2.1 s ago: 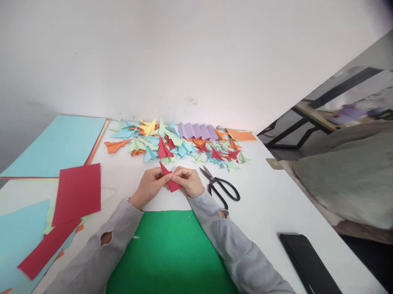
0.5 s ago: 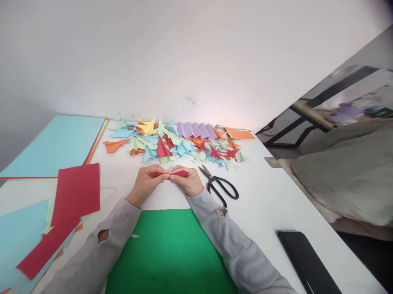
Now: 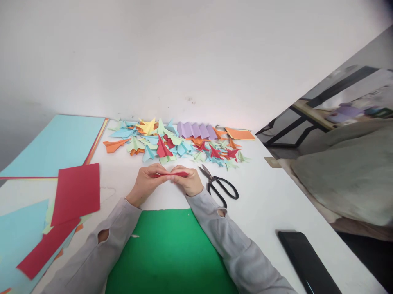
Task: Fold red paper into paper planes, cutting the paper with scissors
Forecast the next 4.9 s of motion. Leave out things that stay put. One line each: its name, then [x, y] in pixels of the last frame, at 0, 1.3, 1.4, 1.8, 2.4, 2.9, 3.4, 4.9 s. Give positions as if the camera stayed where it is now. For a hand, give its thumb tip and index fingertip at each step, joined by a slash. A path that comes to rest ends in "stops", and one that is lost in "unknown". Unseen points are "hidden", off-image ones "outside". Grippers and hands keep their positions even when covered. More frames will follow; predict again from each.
right hand: [169, 177]/[170, 176] [172, 172]/[171, 179] [171, 172]/[172, 180] [172, 170]/[173, 172] [172, 170]/[171, 173] [176, 168]/[175, 169] [168, 174]/[171, 178] [170, 171]/[172, 178]

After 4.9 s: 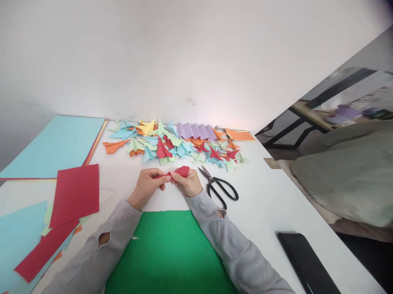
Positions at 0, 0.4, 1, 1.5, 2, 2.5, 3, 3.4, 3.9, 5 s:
left hand: [173, 176]/[168, 180] [172, 174]/[172, 176] [170, 173]/[164, 181] [169, 172]/[159, 182] [169, 171]/[165, 179] [167, 170]/[162, 177] [159, 162]/[160, 178] [172, 175]/[169, 179] [168, 169]/[165, 179] [171, 172]/[167, 177]
right hand: [170, 173]/[172, 179] [169, 174]/[171, 181] [165, 181]/[167, 183] [166, 179]/[168, 183] [170, 173]/[172, 180] [170, 172]/[173, 180] [171, 171]/[172, 178] [166, 177]/[169, 183] [171, 172]/[173, 178] [177, 167]/[177, 172]

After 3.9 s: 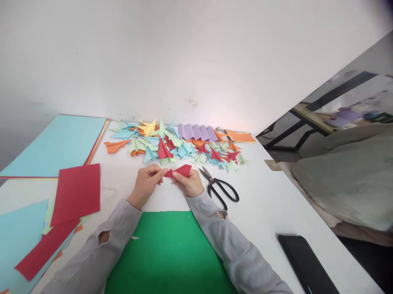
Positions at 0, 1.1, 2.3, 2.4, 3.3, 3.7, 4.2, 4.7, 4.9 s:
left hand: [169, 169]/[165, 179] [172, 173]/[168, 177] [172, 177]/[169, 183] [172, 176]/[164, 183] [173, 179]/[173, 173] [174, 182]/[171, 180] [172, 181]/[169, 180] [170, 176]/[168, 173] [170, 175]/[169, 173]
right hand: [172, 172]/[173, 179] [177, 168]/[178, 173] [172, 174]/[175, 179] [175, 171]/[175, 177] [175, 169]/[172, 167] [175, 171]/[176, 174] [190, 160]/[187, 164] [176, 170]/[176, 163] [173, 173]/[175, 171]

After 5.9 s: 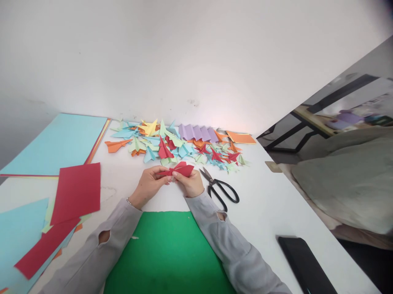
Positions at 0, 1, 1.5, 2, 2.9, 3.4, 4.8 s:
right hand: [172, 172]/[175, 179] [172, 174]/[172, 175] [171, 175]/[170, 173] [171, 176]/[172, 171] [172, 175]/[171, 170] [172, 177]/[173, 171] [175, 175]/[176, 170]

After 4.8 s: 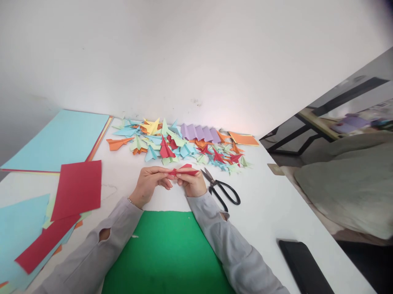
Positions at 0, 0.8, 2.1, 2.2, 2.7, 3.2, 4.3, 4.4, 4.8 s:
left hand: [169, 173]/[171, 172] [170, 174]/[174, 170] [166, 171]/[171, 170] [166, 171]/[171, 169] [165, 171]/[170, 170] [165, 167]/[168, 162] [170, 168]/[169, 161] [171, 168]/[172, 168] [174, 170]/[172, 178]

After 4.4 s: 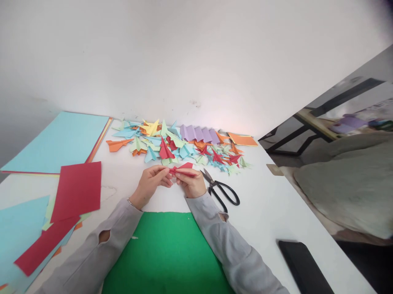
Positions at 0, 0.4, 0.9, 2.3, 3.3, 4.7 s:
left hand: [171, 169]/[171, 169] [174, 171]/[172, 179] [174, 176]/[173, 180] [173, 171]/[169, 175] [175, 173]/[172, 179] [172, 175]/[167, 181]
right hand: [175, 174]/[177, 169] [171, 179]/[172, 175] [171, 180]/[175, 175] [172, 176]/[175, 163] [173, 175]/[174, 177] [179, 171]/[179, 173]

